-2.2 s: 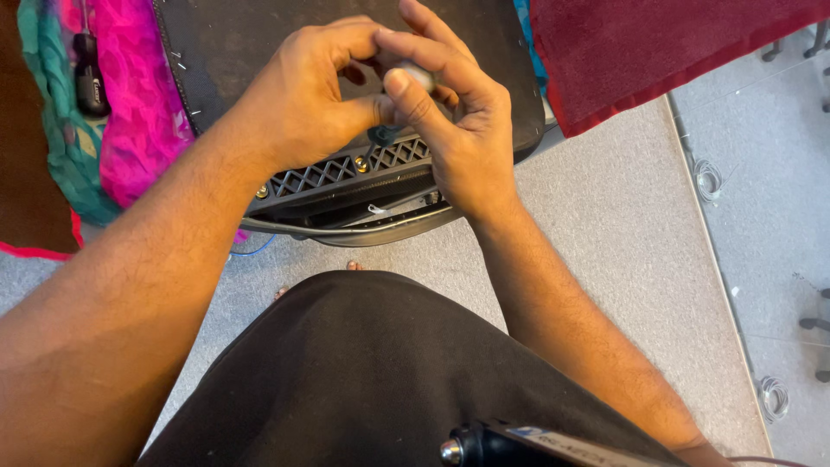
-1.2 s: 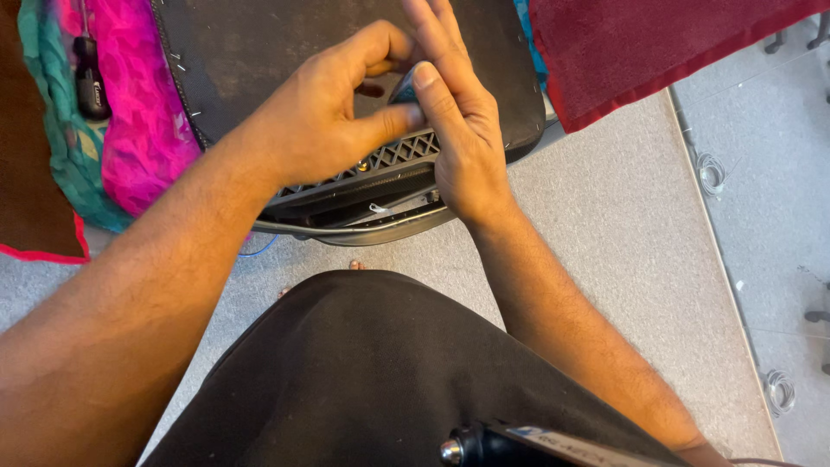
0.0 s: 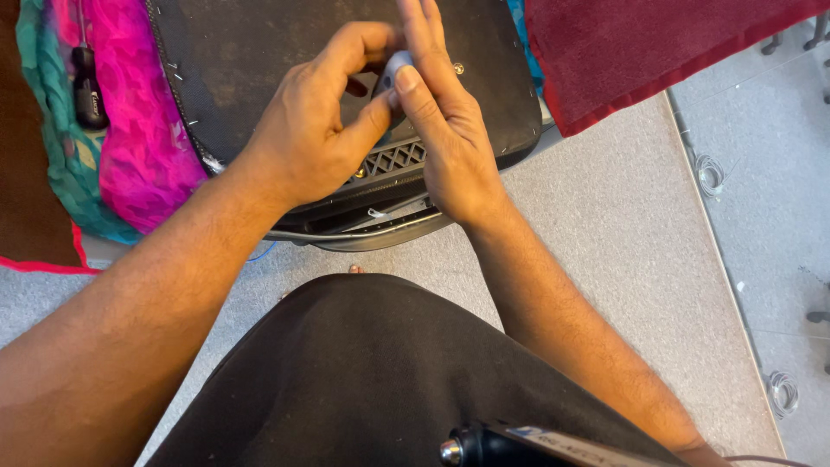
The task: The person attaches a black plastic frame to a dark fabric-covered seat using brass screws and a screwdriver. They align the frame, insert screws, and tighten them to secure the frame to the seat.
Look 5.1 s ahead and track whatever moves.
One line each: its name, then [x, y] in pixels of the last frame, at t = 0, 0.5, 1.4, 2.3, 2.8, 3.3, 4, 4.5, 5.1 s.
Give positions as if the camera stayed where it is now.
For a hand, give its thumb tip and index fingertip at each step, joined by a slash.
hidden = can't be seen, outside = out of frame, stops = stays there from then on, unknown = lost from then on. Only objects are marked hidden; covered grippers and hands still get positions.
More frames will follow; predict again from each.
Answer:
teal and grey screwdriver: [393, 80] [391, 81] [387, 89] [382, 105] [384, 126] [400, 125] [386, 126] [395, 119] [398, 113]
left hand: [398, 102]/[398, 42] [410, 99]/[401, 43] [399, 138]/[380, 63] [397, 143]/[387, 34] [388, 174]/[384, 126] [358, 211]/[359, 150] [357, 207]/[359, 150] [356, 207]/[357, 151] [346, 208]/[340, 148]
right hand: [409, 80]/[410, 19] [410, 78]/[403, 26] [371, 94]/[389, 52] [382, 122]/[388, 69] [377, 143]/[378, 82] [376, 134]/[400, 79] [390, 140]/[397, 84] [383, 130]/[405, 72] [386, 122]/[410, 64]

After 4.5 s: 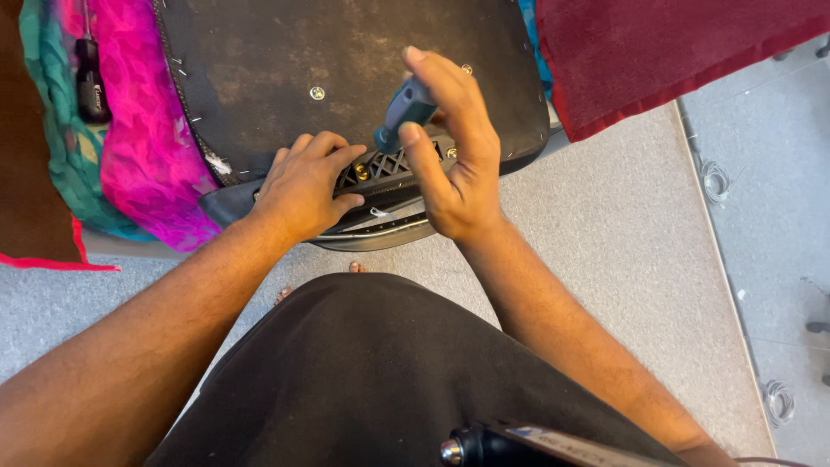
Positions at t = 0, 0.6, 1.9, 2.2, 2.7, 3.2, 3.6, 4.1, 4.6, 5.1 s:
teal and grey screwdriver: [403, 114] [407, 108] [327, 116] [327, 119] [312, 130] [284, 134] [265, 130] [277, 119] [285, 118] [290, 115]
left hand: [361, 203]/[365, 147] [351, 204]/[348, 143] [278, 188]/[246, 172] [287, 188]/[255, 171] [290, 189]/[257, 171] [265, 171]/[248, 150] [304, 160]/[267, 98] [307, 152]/[291, 93] [295, 158]/[290, 101] [306, 169]/[294, 115]
right hand: [391, 125]/[414, 67] [394, 117]/[420, 59] [311, 130]/[351, 61] [309, 135]/[341, 68] [296, 145]/[294, 75] [301, 128]/[281, 77] [288, 127]/[251, 85] [262, 153]/[247, 76] [270, 133]/[258, 71] [269, 142]/[262, 80]

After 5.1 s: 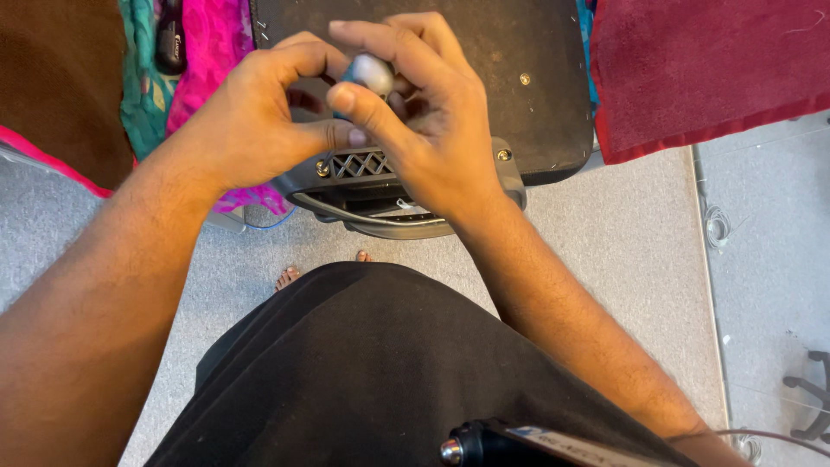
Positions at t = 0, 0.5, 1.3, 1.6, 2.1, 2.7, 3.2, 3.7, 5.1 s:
teal and grey screwdriver: [359, 86] [357, 94] [350, 95] [346, 92] [344, 98] [346, 88] [330, 90] [351, 101] [300, 136]
left hand: [360, 144]/[358, 88] [366, 127]/[371, 80] [361, 136]/[371, 92] [358, 141]/[365, 92] [349, 147]/[363, 97] [341, 135]/[361, 93] [321, 147]/[337, 103] [299, 148]/[277, 136] [299, 149]/[297, 143]
right hand: [337, 108]/[344, 45] [339, 120]/[343, 50] [355, 105]/[352, 55] [331, 116]/[340, 58] [323, 128]/[347, 52] [331, 123]/[331, 42] [317, 124]/[327, 51] [344, 112]/[344, 64] [291, 184]/[263, 127]

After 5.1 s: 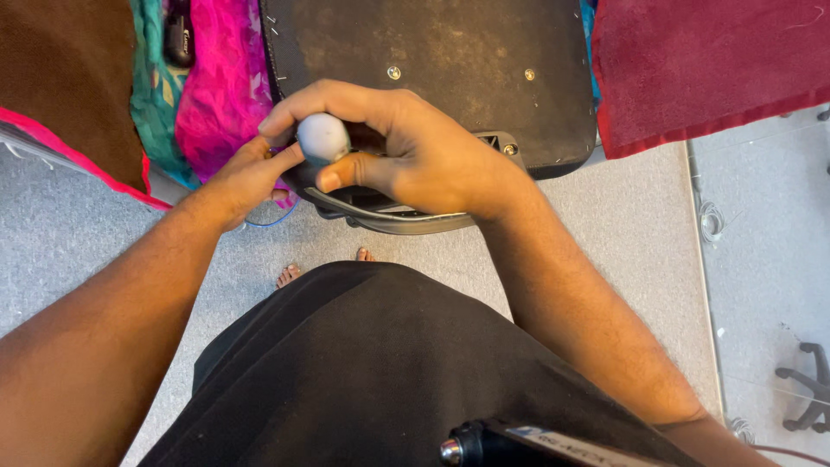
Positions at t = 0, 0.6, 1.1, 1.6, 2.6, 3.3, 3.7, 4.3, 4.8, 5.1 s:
teal and grey screwdriver: [323, 140] [353, 84] [347, 83] [337, 100] [363, 83] [332, 94] [332, 98] [476, 84] [479, 102] [472, 109]
left hand: [304, 146]/[299, 139] [305, 140]/[298, 137] [299, 140]/[300, 137] [304, 138]/[300, 137] [304, 140]/[302, 139] [304, 146]/[306, 139] [303, 145]/[304, 137] [307, 159]/[281, 131] [297, 153]/[267, 116] [301, 156]/[263, 115]
right hand: [313, 188]/[286, 130] [327, 102]/[343, 16] [305, 99]/[322, 31] [311, 101]/[306, 50] [326, 95]/[352, 36] [318, 110]/[307, 62] [298, 113]/[309, 55] [496, 50]/[563, 6] [481, 85]/[526, 54] [467, 89]/[517, 48]

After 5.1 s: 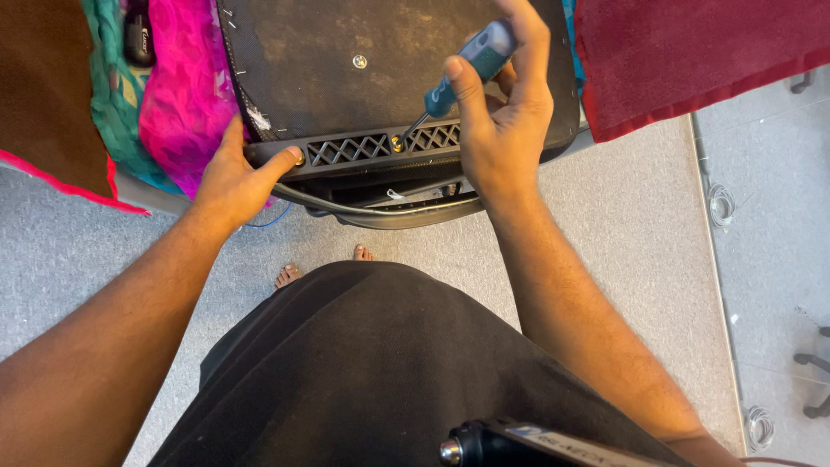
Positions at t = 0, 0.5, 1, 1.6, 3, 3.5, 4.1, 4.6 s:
teal and grey screwdriver: [454, 83] [429, 78] [453, 89] [437, 97] [313, 95] [285, 81] [315, 98] [288, 89]
left hand: [297, 153]/[258, 116] [295, 150]/[256, 112] [282, 136]/[256, 118] [280, 133]/[270, 133] [303, 129]/[314, 105] [349, 66]/[325, 89] [320, 49]/[327, 63] [244, 2]/[303, 63]
right hand: [447, 63]/[493, 14] [412, 83]/[430, 35] [468, 66]/[471, 45] [473, 27]/[445, 73] [336, 55]/[298, 37] [382, 39]/[318, 25] [355, 188]/[341, 132] [354, 188]/[343, 137]

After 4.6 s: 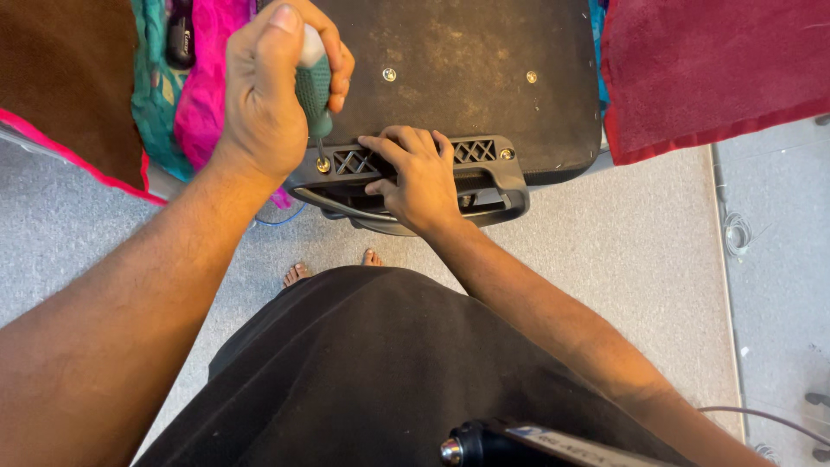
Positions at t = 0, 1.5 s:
teal and grey screwdriver: [314, 91] [480, 50]
left hand: [279, 5]/[330, 66] [311, 98]/[292, 73]
right hand: [369, 190]/[362, 139] [500, 101]/[491, 86]

